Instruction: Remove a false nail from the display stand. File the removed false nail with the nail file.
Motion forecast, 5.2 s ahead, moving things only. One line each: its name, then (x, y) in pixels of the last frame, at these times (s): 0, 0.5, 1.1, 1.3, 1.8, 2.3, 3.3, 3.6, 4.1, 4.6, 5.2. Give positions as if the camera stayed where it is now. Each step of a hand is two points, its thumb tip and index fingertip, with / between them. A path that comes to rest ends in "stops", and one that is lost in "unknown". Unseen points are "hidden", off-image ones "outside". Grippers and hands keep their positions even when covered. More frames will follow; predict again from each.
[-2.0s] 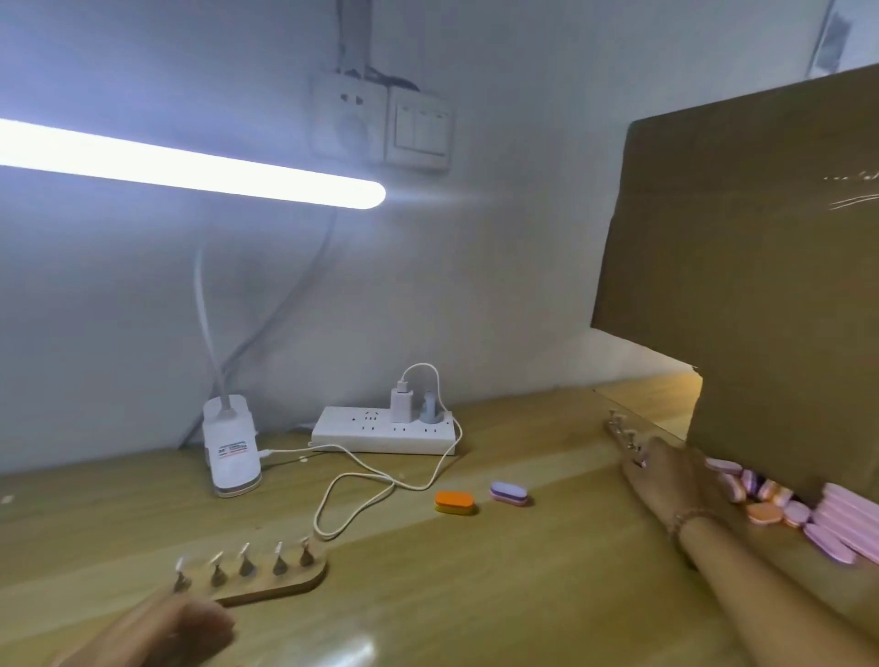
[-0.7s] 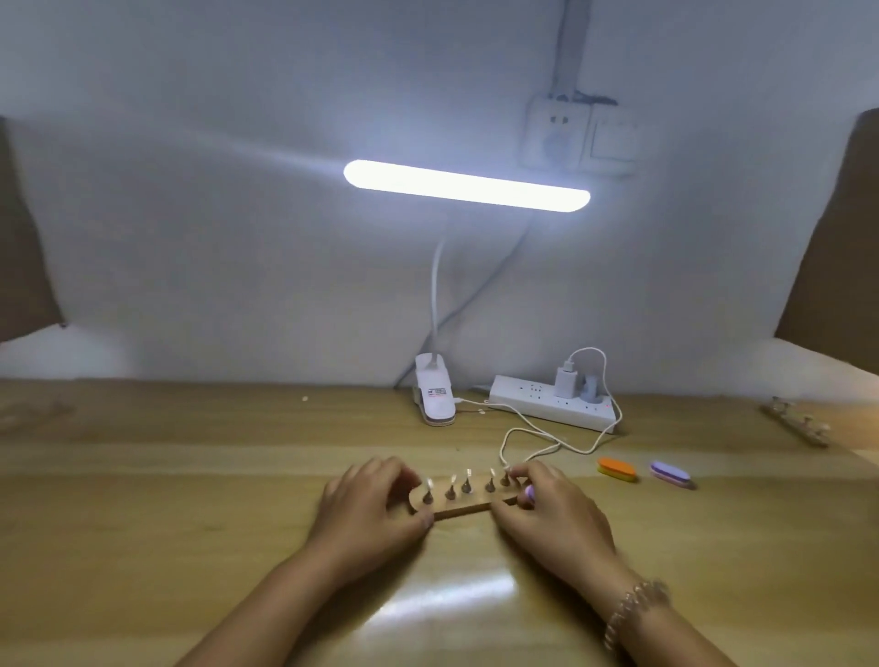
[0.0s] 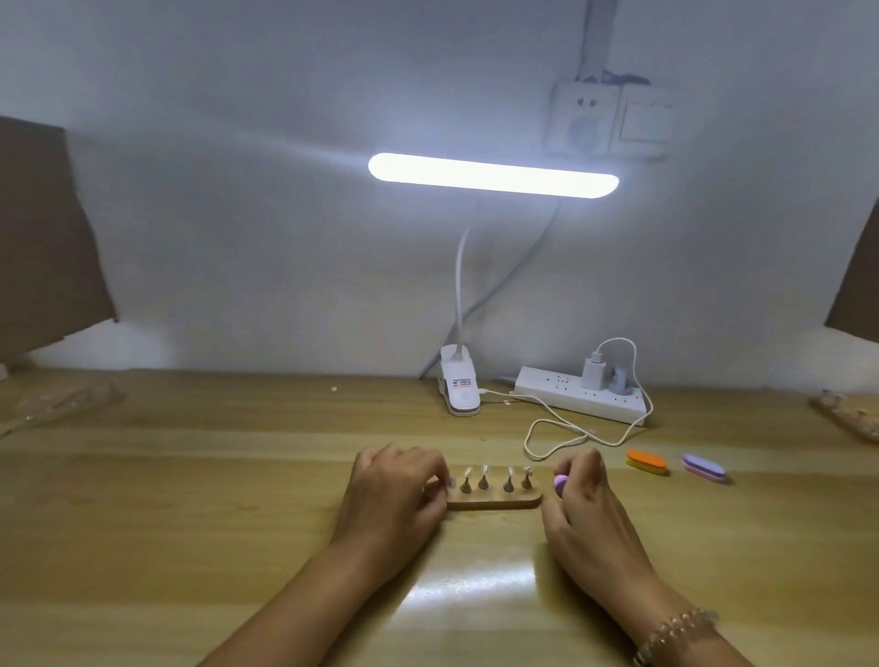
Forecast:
purple and pink nail buffer: (562, 484) (506, 486) (513, 499) (503, 510) (501, 504) (496, 520) (505, 499) (522, 483) (500, 500) (494, 505) (507, 496)
false nail on metal peg: (445, 483) (477, 495) (487, 506) hidden hidden hidden (489, 507) (487, 499) hidden hidden (489, 505)
left hand: (445, 487)/(447, 487) (480, 505)/(488, 514) (483, 502)/(487, 511) (486, 511)/(494, 514) (481, 512)/(498, 508) (472, 523)/(492, 519) (480, 510)/(495, 511) stops
right hand: (557, 495)/(560, 480) (491, 499)/(481, 457) (485, 520)/(509, 486) (481, 531)/(499, 495) (500, 522)/(488, 457) (487, 552)/(501, 524) (493, 522)/(507, 507) (504, 507)/(517, 490) (489, 530)/(496, 493) (487, 536)/(492, 499) (492, 531)/(510, 500)

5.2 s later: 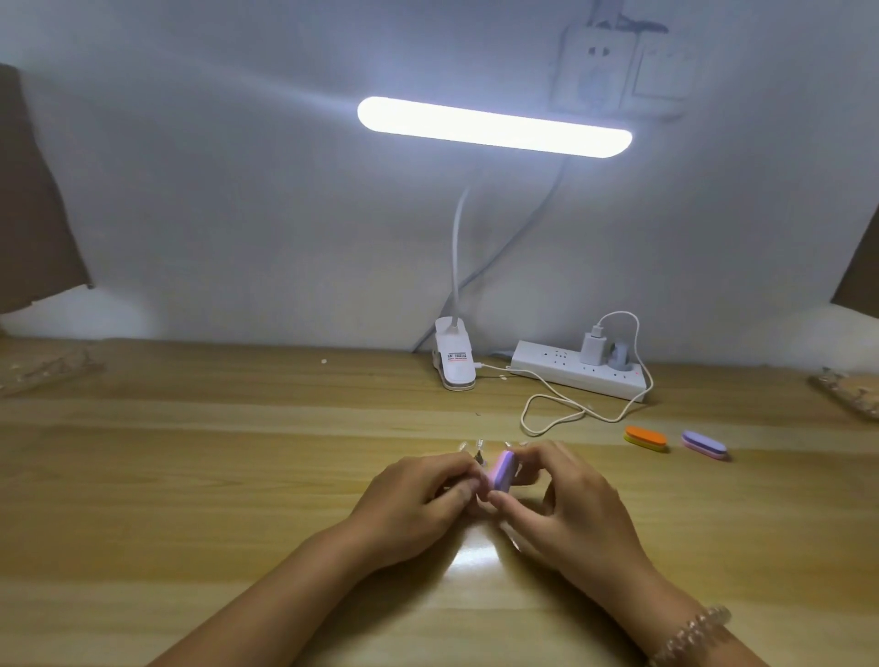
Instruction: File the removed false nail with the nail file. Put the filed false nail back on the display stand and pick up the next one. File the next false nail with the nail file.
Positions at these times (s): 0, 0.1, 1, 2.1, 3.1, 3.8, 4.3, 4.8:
purple and pink nail buffer: (503, 472) (484, 493) (489, 486) (502, 471) (538, 441) (615, 513) (589, 504) (562, 495)
false nail on metal peg: (482, 480) hidden hidden (481, 477) (485, 484) (484, 486) (514, 494) (506, 491)
left hand: (473, 480)/(483, 489) (471, 479)/(487, 488) (472, 480)/(490, 490) (475, 476)/(485, 490) (474, 484)/(487, 493) (481, 487)/(489, 489) (506, 496)/(521, 509) (499, 488)/(511, 500)
right hand: (486, 508)/(505, 476) (475, 527)/(498, 489) (478, 517)/(499, 486) (488, 501)/(504, 472) (520, 452)/(535, 436) (574, 545)/(583, 538) (522, 492)/(538, 492) (509, 503)/(520, 497)

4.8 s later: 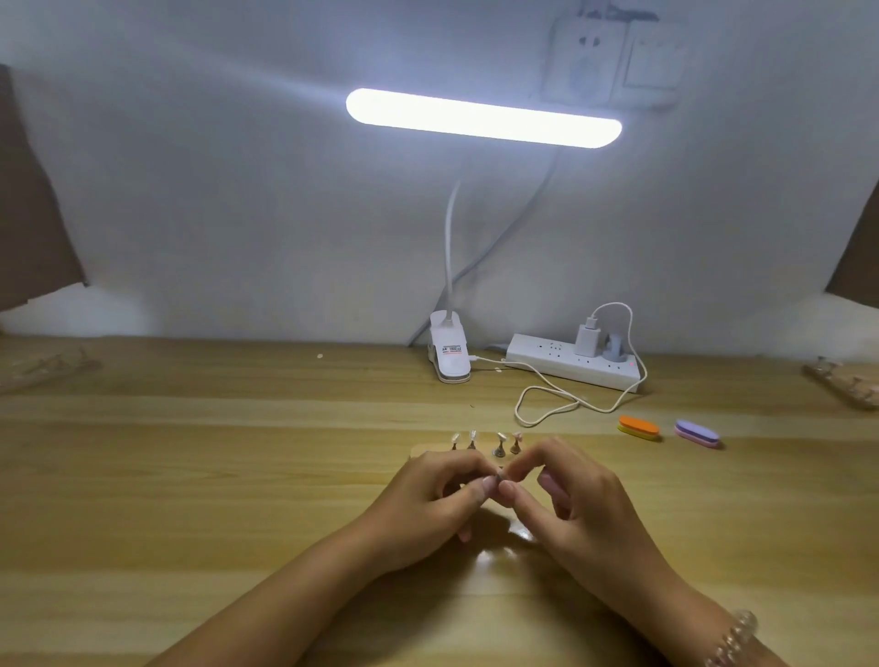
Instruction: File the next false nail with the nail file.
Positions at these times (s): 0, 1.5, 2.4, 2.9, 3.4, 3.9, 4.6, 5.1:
purple and pink nail buffer: (552, 483) (546, 491) (540, 489) (551, 474) (499, 453) (494, 474) (492, 480) (495, 469)
false nail on metal peg: (497, 480) (493, 481) (494, 480) (496, 479) (488, 469) (481, 463) (480, 469) (479, 473)
left hand: (491, 477)/(503, 489) (487, 486)/(505, 503) (484, 485)/(506, 499) (487, 479)/(503, 484) (489, 471)/(507, 470) (480, 467)/(490, 477) (483, 476)/(493, 479) (480, 467)/(526, 467)
right hand: (500, 491)/(511, 485) (498, 492)/(506, 492) (501, 492)/(506, 488) (507, 476)/(528, 452) (513, 485)/(483, 420) (486, 502)/(484, 441) (483, 499)/(492, 480) (483, 496)/(483, 438)

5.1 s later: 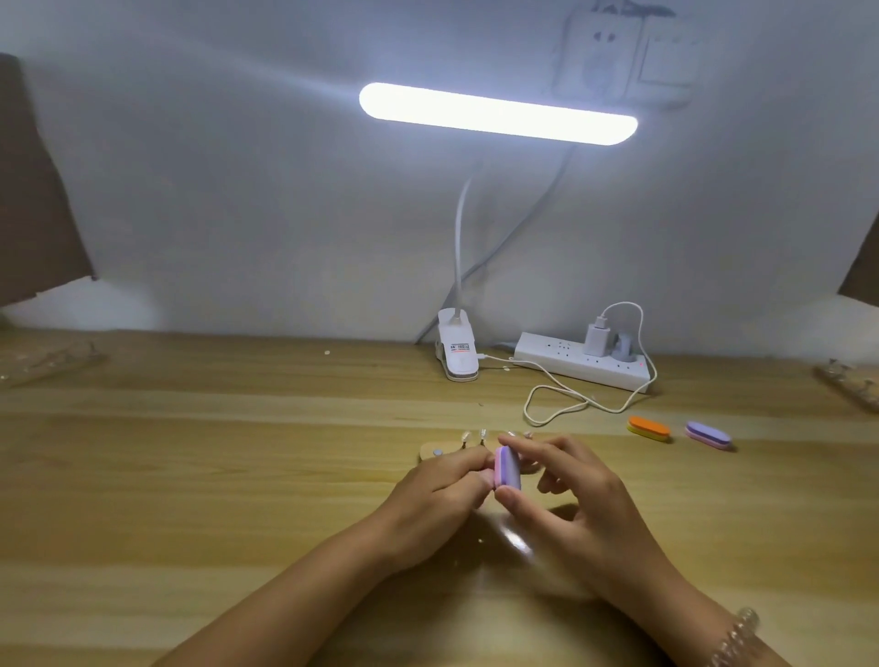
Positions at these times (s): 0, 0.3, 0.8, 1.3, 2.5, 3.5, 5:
purple and pink nail buffer: (507, 469) (501, 476) (494, 497) (498, 480) (502, 484) (514, 474) (508, 471)
left hand: (492, 467)/(538, 467) (483, 468)/(509, 492) (484, 476)/(519, 496) (481, 473)/(510, 493) (491, 481)/(497, 495) (493, 481)/(509, 473) (495, 483)/(506, 480)
right hand: (494, 496)/(495, 437) (488, 511)/(489, 449) (484, 523)/(490, 479) (486, 508)/(497, 469) (488, 518)/(500, 470) (497, 500)/(512, 460) (494, 489)/(498, 463)

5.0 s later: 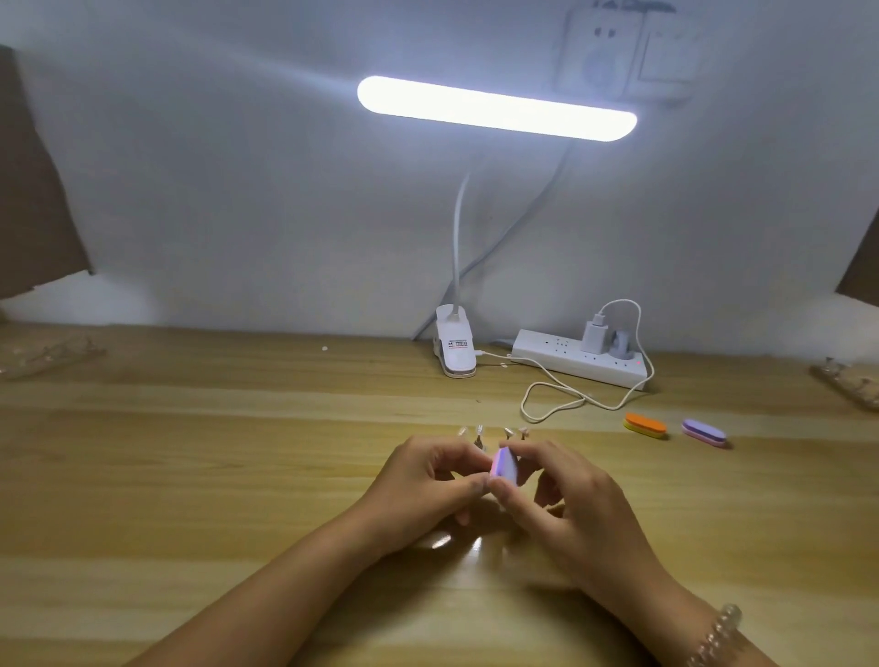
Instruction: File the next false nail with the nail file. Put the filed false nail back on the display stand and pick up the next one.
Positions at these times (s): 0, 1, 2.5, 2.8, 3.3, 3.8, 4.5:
purple and pink nail buffer: (504, 466) (552, 501) (545, 501) (545, 501) (547, 498) (549, 495) (553, 492)
false nail on metal peg: (488, 476) (485, 482) (478, 482) (476, 487) (471, 498) (424, 438) (427, 427)
left hand: (492, 478)/(502, 475) (500, 491)/(494, 485) (500, 504)/(491, 499) (498, 504)/(493, 496) (486, 502)/(492, 495) (440, 444)/(438, 440) (468, 438)/(462, 419)
right hand: (490, 484)/(494, 458) (493, 498)/(501, 485) (488, 508)/(496, 499) (485, 507)/(497, 496) (485, 513)/(490, 487) (518, 494)/(538, 473) (531, 488)/(541, 471)

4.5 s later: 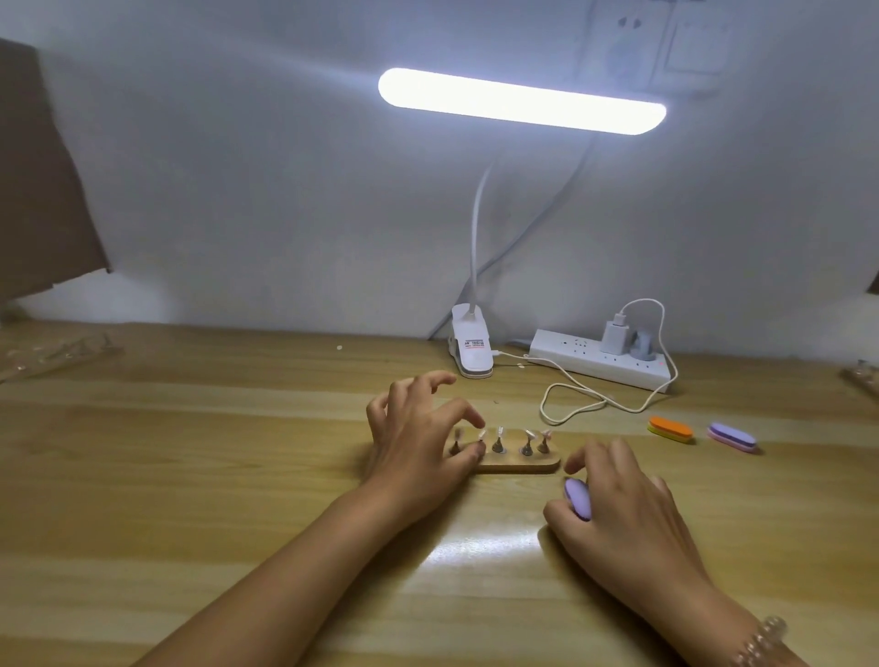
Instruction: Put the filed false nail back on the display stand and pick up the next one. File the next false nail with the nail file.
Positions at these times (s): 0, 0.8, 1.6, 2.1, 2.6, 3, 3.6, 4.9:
purple and pink nail buffer: (578, 498) (543, 487) (543, 475) (529, 488) (521, 476) (515, 491) (521, 482) (524, 471)
false nail on metal peg: (481, 439) hidden (505, 461) (514, 488) (506, 481) (500, 486) (505, 482) (508, 472)
left hand: (488, 440)/(482, 421) (503, 491)/(504, 491) (501, 467)/(506, 469) (509, 485)/(525, 485) (501, 480)/(514, 478) (498, 490)/(504, 492) (503, 490)/(509, 492) (496, 479)/(508, 477)
right hand: (555, 493)/(565, 476) (534, 498)/(521, 475) (528, 503)/(528, 444) (512, 517)/(538, 472) (503, 506)/(520, 457) (498, 523)/(530, 480) (503, 509)/(539, 478) (510, 492)/(516, 460)

